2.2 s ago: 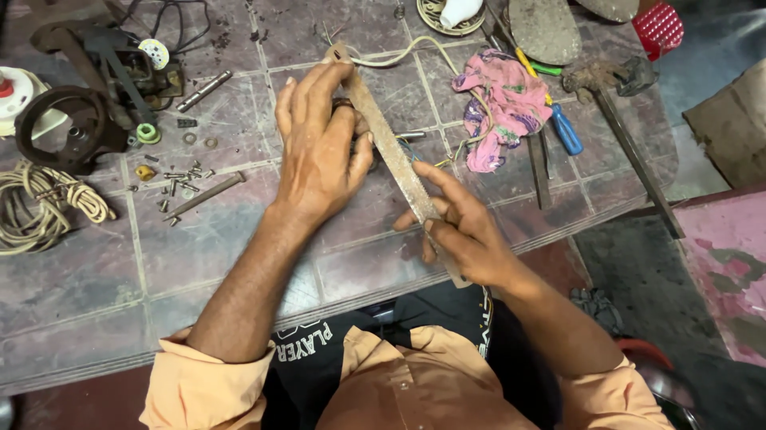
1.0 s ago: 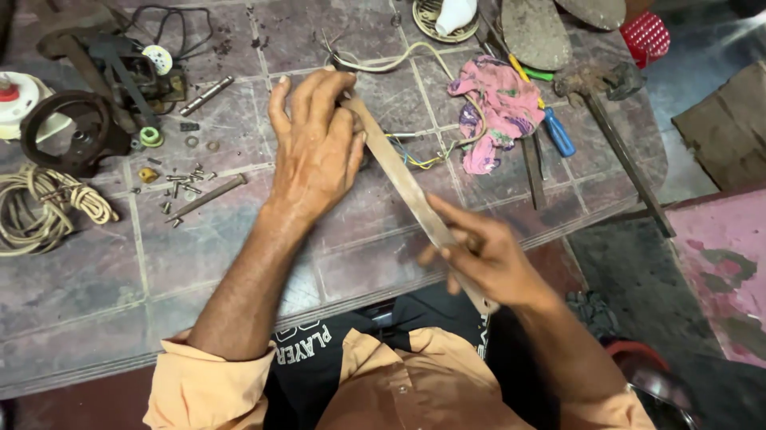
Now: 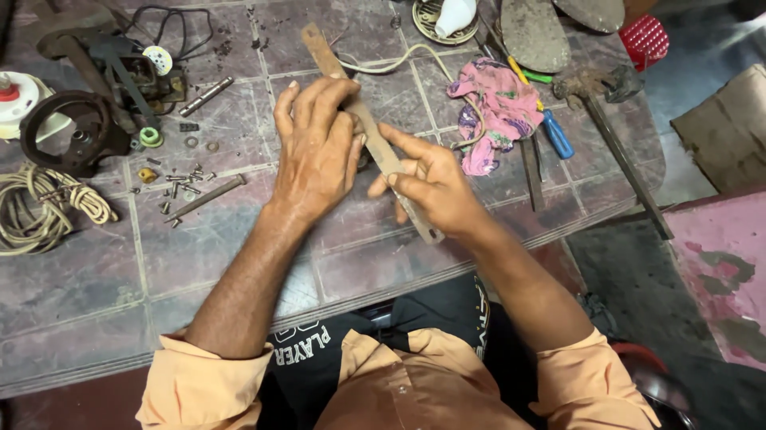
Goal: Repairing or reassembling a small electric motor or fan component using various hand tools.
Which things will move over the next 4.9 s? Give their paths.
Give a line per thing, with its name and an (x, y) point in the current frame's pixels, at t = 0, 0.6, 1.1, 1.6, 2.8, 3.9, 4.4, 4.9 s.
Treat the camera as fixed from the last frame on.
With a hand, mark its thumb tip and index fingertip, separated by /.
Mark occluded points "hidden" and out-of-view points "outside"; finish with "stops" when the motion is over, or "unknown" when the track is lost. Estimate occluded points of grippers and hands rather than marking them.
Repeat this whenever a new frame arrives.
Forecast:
rusty flat saw blade: (372, 134) (397, 212) (422, 128) (468, 148) (497, 129) (292, 73) (301, 113) (297, 179)
motor stator with copper windings and lead wires: (357, 137) (355, 149) (365, 183) (379, 183) (338, 133) (331, 133) (335, 145) (335, 138)
left hand: (362, 138)/(353, 125) (340, 115)/(331, 111) (347, 119)/(336, 105) (384, 187)/(398, 149) (352, 147)/(345, 119) (284, 106)/(277, 88) (279, 107)/(266, 74) (288, 102)/(273, 74)
right hand: (392, 178)/(382, 125) (438, 258)/(419, 204) (410, 199)/(434, 152) (455, 196)/(474, 156) (451, 200)/(474, 162) (369, 124)/(365, 110) (386, 133)/(375, 120) (373, 142)/(363, 135)

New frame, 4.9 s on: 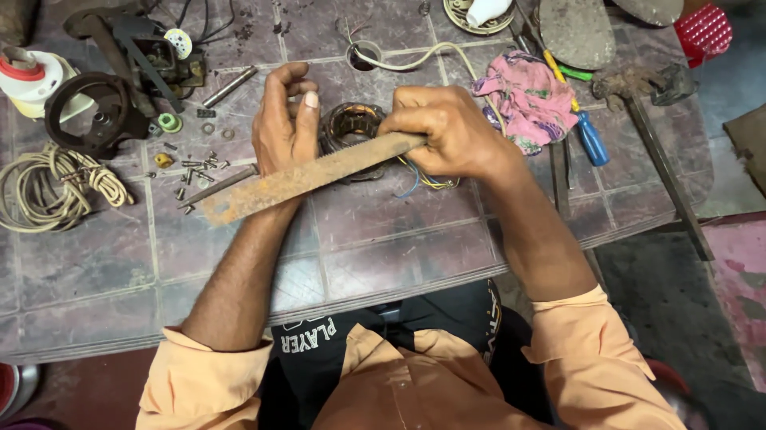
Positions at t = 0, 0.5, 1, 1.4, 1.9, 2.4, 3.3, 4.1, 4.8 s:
rusty flat saw blade: (314, 176) (301, 147) (471, 62) (477, 57) (463, 45) (464, 43) (461, 52) (462, 55) (456, 55)
motor stator with copper windings and lead wires: (354, 137) (356, 141) (367, 150) (372, 154) (374, 157) (376, 153) (367, 158) (380, 152) (369, 157)
left hand: (310, 96)/(298, 66) (310, 91)/(297, 67) (361, 131)/(356, 124) (380, 154)/(363, 149) (386, 145)/(361, 124) (378, 143)/(359, 135) (356, 139)/(348, 128) (396, 142)/(376, 134) (351, 107)/(334, 108)
right hand: (395, 142)/(385, 134) (392, 142)/(389, 122) (448, 59)/(448, 59) (455, 54)/(459, 58) (448, 54)/(453, 59) (450, 57)/(456, 61) (446, 62)/(452, 68) (446, 61)/(452, 68) (439, 67)/(448, 72)

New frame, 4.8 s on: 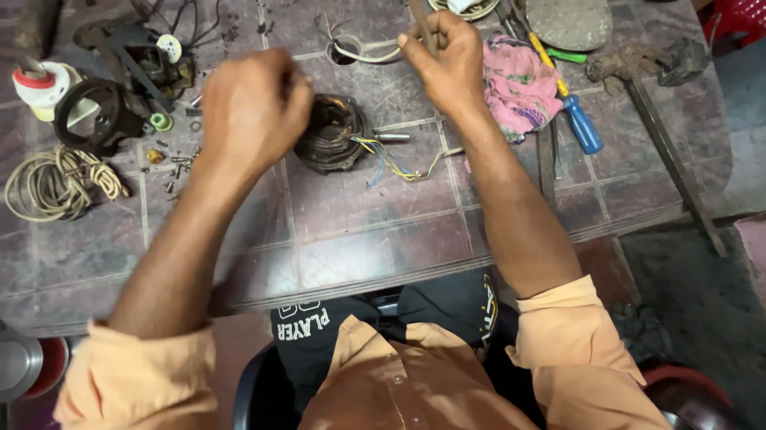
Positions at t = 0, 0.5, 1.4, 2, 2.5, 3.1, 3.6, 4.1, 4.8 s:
rusty flat saw blade: (420, 20) (412, 96) (354, 121) (351, 123) (385, 189) (361, 121) (357, 124) (352, 123) (365, 175)
motor stator with copper windings and lead wires: (332, 133) (332, 133) (342, 147) (337, 147) (333, 147) (333, 149) (331, 144) (333, 145) (332, 152)
left hand: (301, 81)/(287, 83) (305, 135)/(292, 125) (342, 137)/(334, 128) (335, 136)/(325, 124) (331, 134)/(320, 123) (340, 135)/(328, 130) (333, 134)/(323, 129) (332, 136)/(323, 127) (325, 136)/(315, 127)
right hand: (404, 34)/(415, 39) (414, 119)/(413, 87) (375, 178)/(375, 121) (373, 182)/(369, 119) (412, 243)/(410, 186) (375, 172)/(378, 112) (376, 175)/(374, 114) (364, 168)/(365, 108) (396, 240)/(387, 181)

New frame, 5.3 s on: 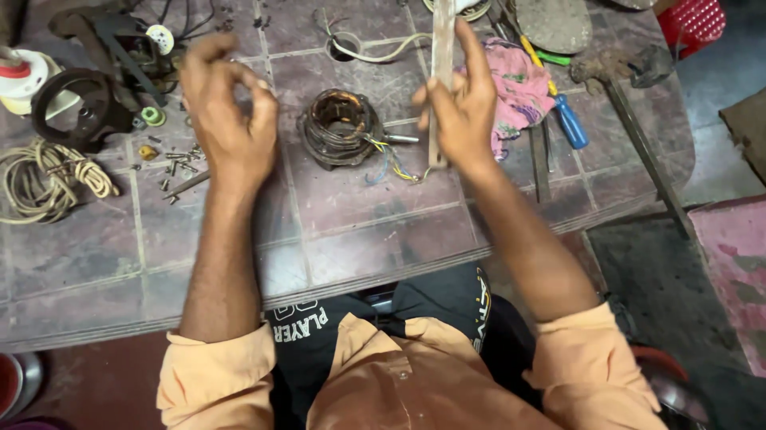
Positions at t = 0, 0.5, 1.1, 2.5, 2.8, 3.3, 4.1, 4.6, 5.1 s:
rusty flat saw blade: (442, 60) (444, 78) (409, 87) (433, 91) (430, 92) (435, 95) stops
motor stator with copper windings and lead wires: (340, 129) (340, 129) (340, 129) (340, 129) (340, 129) (354, 132) (344, 142) (342, 149) (342, 149)
left hand: (256, 89)/(248, 88) (342, 134)/(317, 122) (359, 135)/(342, 137) (153, 98)/(135, 91) (336, 128)/(311, 115) (367, 156)/(358, 153) (375, 169)/(371, 154) (305, 129)/(298, 132) (355, 156)/(345, 156)
right hand: (432, 82)/(464, 25) (430, 107)/(462, 52) (407, 137)/(429, 77) (423, 132)/(451, 76) (423, 135)/(450, 77) stops

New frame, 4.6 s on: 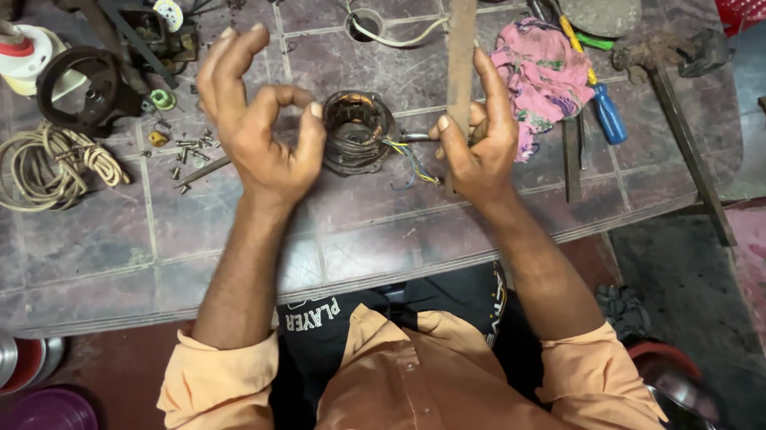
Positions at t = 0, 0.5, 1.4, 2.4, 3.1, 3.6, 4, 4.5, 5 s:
motor stator with copper windings and lead wires: (354, 133) (354, 133) (354, 133) (362, 138) (342, 124) (334, 121) stops
left hand: (315, 112)/(306, 115) (368, 141)/(358, 141) (321, 107)/(310, 100) (349, 127)/(340, 120) (319, 91)/(312, 97) (259, 77)/(256, 79) (331, 126)/(326, 114) (341, 127)/(338, 108) (348, 162)/(341, 66)
right hand: (447, 119)/(482, 55) (441, 123)/(478, 58) (442, 125)/(479, 61) (441, 120)/(481, 59) (438, 122)/(477, 60) (439, 122)/(476, 62) (438, 123)/(475, 64) (439, 125)/(476, 62) (434, 126)/(456, 81)

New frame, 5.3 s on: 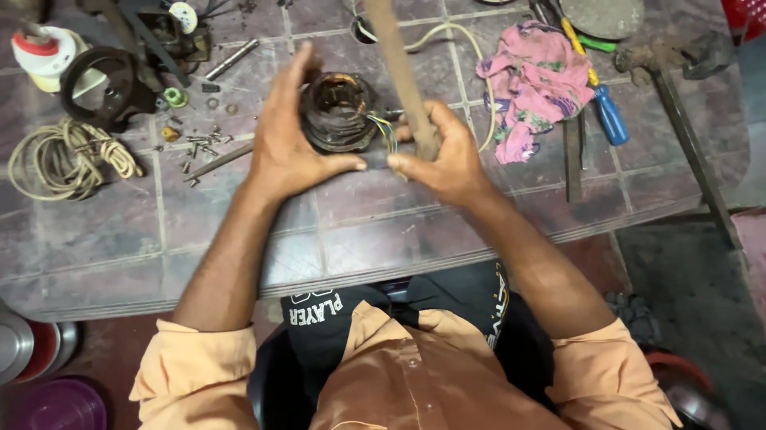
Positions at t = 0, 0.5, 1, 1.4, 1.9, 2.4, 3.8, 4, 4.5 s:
rusty flat saw blade: (400, 66) (369, 74) (423, 7) (480, 1) outside (492, 1) (392, 38) (392, 35) (554, 15)
motor stator with copper windings and lead wires: (336, 112) (343, 116) (347, 115) (349, 120) (356, 129) (356, 119) (349, 119) stops
short white power cord: (469, 36) (440, 49) (420, 12) outside outside (365, 78) (384, 92) stops
left hand: (366, 169)/(304, 43) (359, 155)/(298, 51) (362, 155)/(296, 47) (358, 124)/(330, 71) (352, 118)/(331, 105) (233, 38)/(244, 44) (284, 66)/(279, 65) (294, 73)/(286, 72) (299, 79)/(287, 77)
right hand: (394, 157)/(405, 115) (400, 173)/(387, 148) (393, 26)/(417, 6) (432, 44)/(457, 16) (459, 37)/(478, 15) (446, 49)/(465, 29) (394, 123)/(407, 92) (403, 113)/(413, 92) (509, 14)/(544, 3)

